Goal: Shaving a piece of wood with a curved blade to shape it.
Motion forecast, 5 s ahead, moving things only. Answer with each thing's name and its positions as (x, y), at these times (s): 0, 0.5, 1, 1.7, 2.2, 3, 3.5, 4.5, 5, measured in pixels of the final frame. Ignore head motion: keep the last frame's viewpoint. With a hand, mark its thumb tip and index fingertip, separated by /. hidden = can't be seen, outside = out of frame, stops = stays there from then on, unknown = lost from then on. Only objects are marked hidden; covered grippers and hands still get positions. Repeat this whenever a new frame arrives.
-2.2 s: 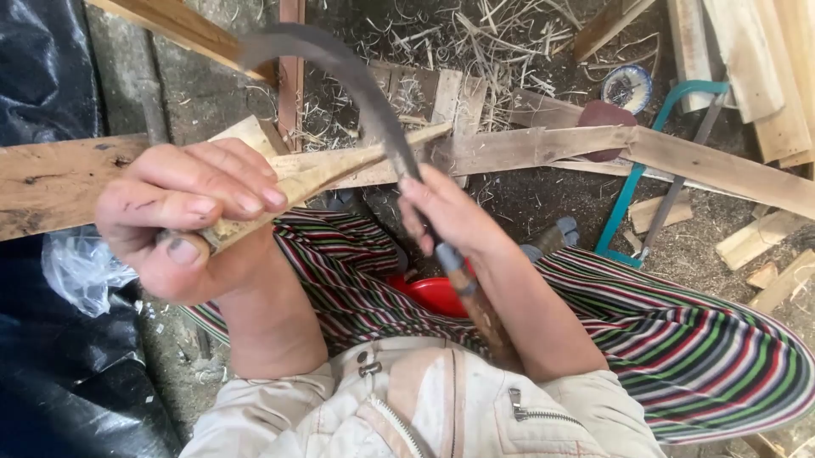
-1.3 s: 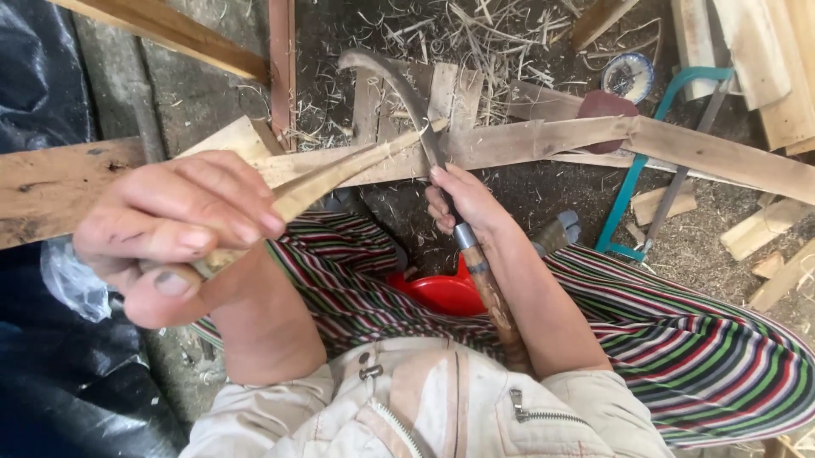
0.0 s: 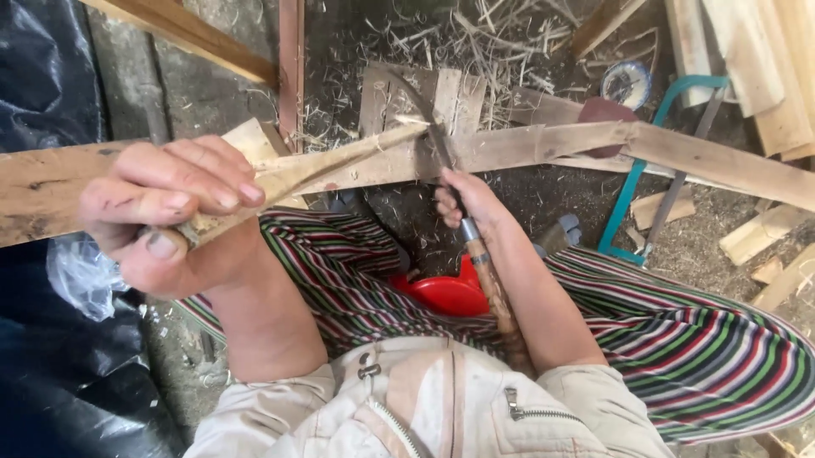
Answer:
curved sickle with wooden handle: (447, 163) (423, 164) (417, 166) (416, 167) (402, 169) (449, 164) (441, 164) (388, 174) (424, 167)
tapered wooden slat: (309, 170) (298, 166) (291, 169) (297, 165) (301, 168) (243, 154) (241, 158) (250, 158) (254, 165)
left hand: (175, 240)/(174, 216) (156, 231)/(150, 212) (146, 243)/(148, 222) (160, 243)/(175, 207) (169, 245)/(185, 221) (4, 181)/(59, 176) (11, 189)/(72, 183) (12, 187)/(65, 182) (44, 189)/(77, 181)
right hand: (442, 170)/(445, 182) (419, 174)/(412, 177) (411, 178)/(417, 191) (412, 178)/(408, 185) (399, 183)/(397, 189) (442, 170)/(442, 178) (434, 168)/(435, 177) (384, 186)/(387, 197) (419, 175)/(412, 174)

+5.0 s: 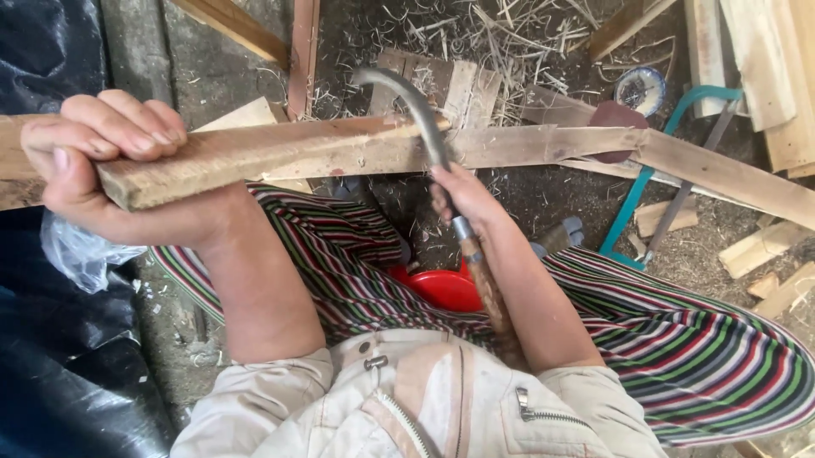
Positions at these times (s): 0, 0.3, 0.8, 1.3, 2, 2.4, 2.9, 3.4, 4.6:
curved sickle with wooden handle: (438, 160) (414, 167) (434, 158) (450, 158) (407, 159) (444, 154) (429, 144) (432, 153) (395, 185)
tapered wooden slat: (274, 148) (280, 145) (286, 155) (280, 147) (278, 135) (283, 140) (296, 151) (304, 156) (260, 143)
left hand: (55, 160)/(89, 152) (61, 161)/(94, 153) (79, 185)/(111, 184) (57, 179)/(97, 166) (42, 162)/(84, 151) (72, 176)/(117, 156) (104, 187)/(142, 172) (157, 175)/(167, 176) (57, 148)/(90, 150)
right hand: (433, 168)/(425, 167) (407, 178)/(413, 192) (428, 166)/(431, 180) (443, 165)/(437, 171) (402, 173)/(405, 185) (428, 161)/(423, 154) (427, 148)/(419, 117) (430, 170)/(431, 113) (398, 198)/(410, 130)

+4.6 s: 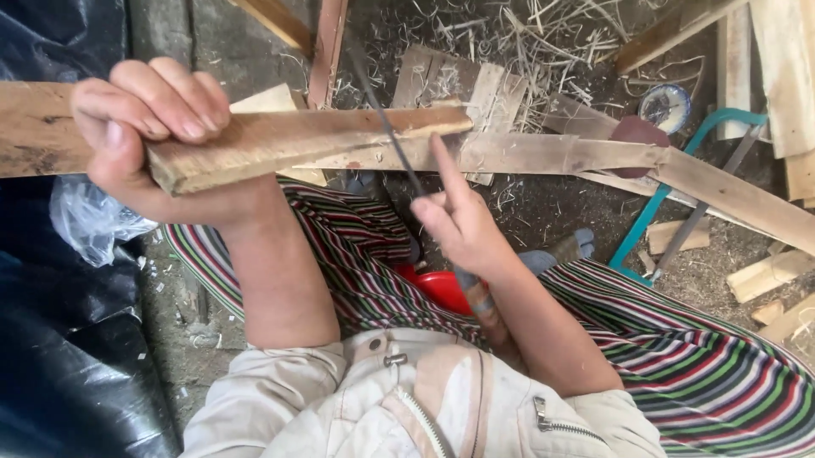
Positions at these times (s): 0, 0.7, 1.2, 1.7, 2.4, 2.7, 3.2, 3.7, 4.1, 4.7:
curved sickle with wooden handle: (418, 188) (414, 185) (398, 185) (434, 170) (419, 185) (408, 182) (430, 188) (437, 181) (477, 174) (455, 161)
tapered wooden slat: (306, 136) (311, 133) (325, 129) (341, 137) (361, 130) (338, 123) (353, 130) (367, 144) (320, 137) (366, 150)
left hand: (114, 124)/(144, 129) (122, 184)/(158, 142) (124, 172)/(160, 143) (144, 147)/(175, 146) (266, 150)/(209, 109) (272, 133)/(197, 60) (316, 133)/(288, 75) (339, 155)/(318, 106) (184, 143)/(161, 108) (239, 200)/(245, 186)
right hand: (420, 201)/(437, 136) (410, 198)/(440, 139) (405, 205)/(426, 133) (433, 178)/(453, 140) (416, 214)/(435, 132) (409, 214)/(431, 131) (426, 211)/(447, 135) (431, 200)/(456, 122) (472, 146)/(456, 170) (450, 165)/(447, 185)

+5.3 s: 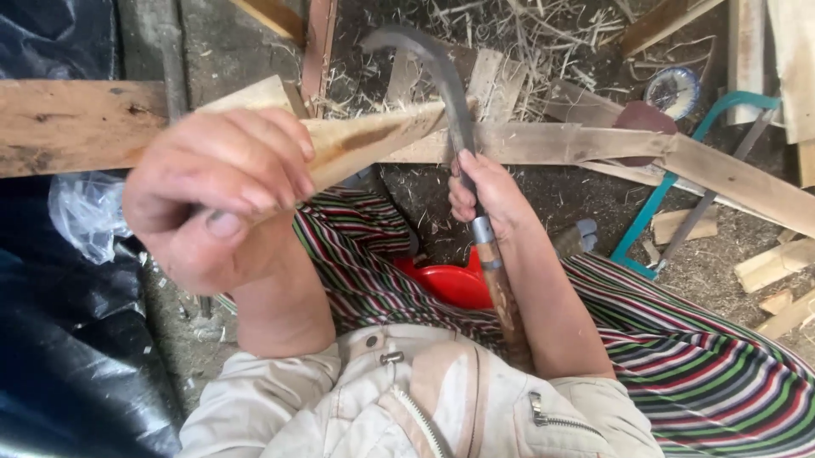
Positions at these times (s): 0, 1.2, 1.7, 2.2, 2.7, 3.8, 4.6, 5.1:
curved sickle with wooden handle: (465, 150) (449, 153) (465, 154) (456, 154) (424, 180) (409, 187) (400, 189) (429, 170)
tapered wooden slat: (341, 146) (358, 140) (336, 136) (337, 139) (359, 124) (321, 124) (328, 119) (341, 125)
left hand: (253, 208)/(257, 211) (278, 207)/(295, 206) (262, 197)/(273, 185) (277, 197)/(289, 184) (274, 175)/(284, 159) (163, 166)/(200, 166) (171, 167)/(223, 163) (199, 175)/(235, 174)
right hand: (464, 151)/(459, 169) (446, 160)/(442, 184) (457, 164)/(450, 163) (450, 174)/(448, 159) (442, 208)/(444, 187) (423, 223)/(435, 204) (426, 225)/(432, 204) (437, 196)/(453, 185)

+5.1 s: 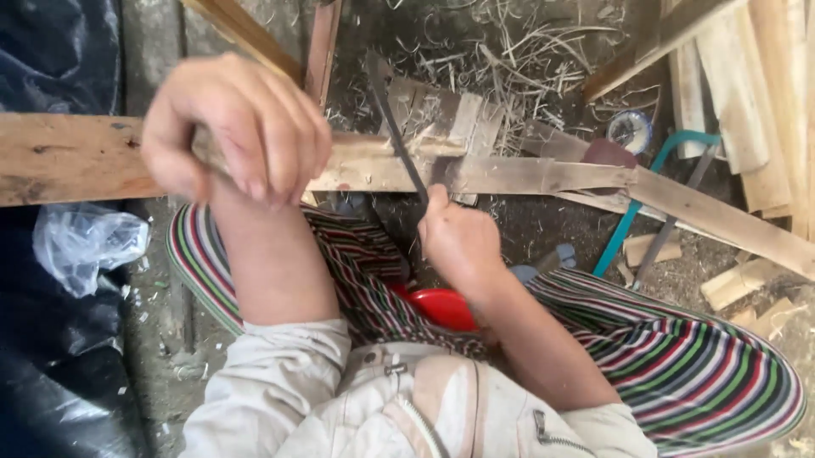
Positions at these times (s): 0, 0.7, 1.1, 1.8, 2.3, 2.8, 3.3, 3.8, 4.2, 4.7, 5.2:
curved sickle with wooden handle: (422, 191) (434, 183) (428, 182) (464, 164) (451, 169) (444, 168) (479, 170) (416, 192) (463, 167) (412, 200) (448, 179)
tapered wooden slat: (344, 148) (344, 150) (357, 162) (393, 184) (383, 146) (386, 144) (385, 163) (364, 159) (346, 147) (309, 106) (305, 114)
left hand: (217, 192)/(249, 191) (185, 205)/(235, 202) (219, 247)/(267, 237) (422, 218)/(425, 198) (283, 197)/(308, 173) (307, 198)/(319, 167) (295, 224)/(331, 223) (254, 182)/(278, 175) (180, 144)/(214, 139) (105, 54)/(120, 41) (122, 76)/(142, 68)
right hand: (429, 215)/(444, 205) (448, 196)/(452, 194) (425, 187)/(421, 140) (455, 164)/(464, 115) (448, 179)/(441, 127) (438, 175)/(436, 123) (472, 169)/(477, 121) (412, 211)/(417, 133) (461, 169)/(453, 130) (414, 209)/(413, 177) (446, 170)/(438, 187)

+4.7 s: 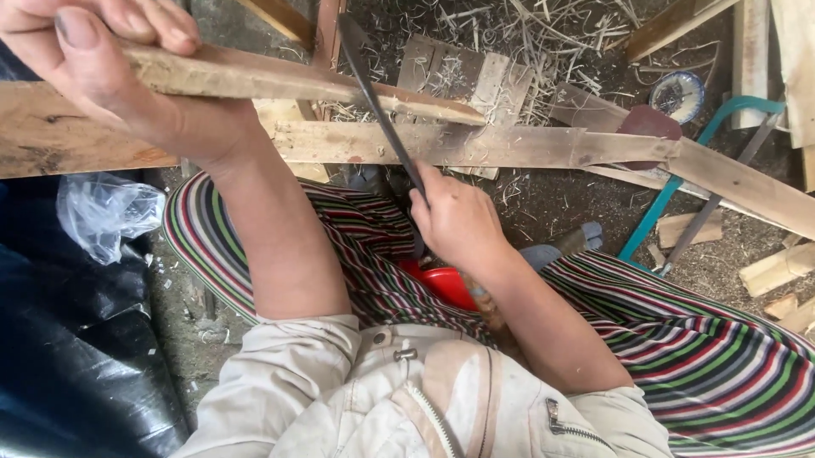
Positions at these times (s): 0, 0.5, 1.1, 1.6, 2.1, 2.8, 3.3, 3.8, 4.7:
curved sickle with wooden handle: (419, 183) (459, 161) (445, 152) (440, 155) (431, 159) (471, 156) (429, 153) (486, 148) (487, 163)
tapered wooden slat: (299, 83) (297, 93) (303, 108) (319, 119) (325, 120) (301, 105) (323, 87) (323, 92) (296, 93)
left hand: (59, 26)/(78, 11) (86, 52)/(110, 43) (88, 103)/(113, 85) (118, 97)/(137, 94) (161, 122)/(172, 100) (91, 104)/(115, 98) (118, 63)/(137, 59) (126, 119)/(145, 62) (89, 92)/(125, 63)
right hand: (421, 193)/(420, 158) (456, 151)/(448, 168) (437, 159)/(439, 170) (432, 162)/(434, 174) (422, 175)/(423, 180) (458, 149)/(458, 159) (419, 156)/(419, 169) (481, 146)/(478, 159) (482, 126)/(472, 134)

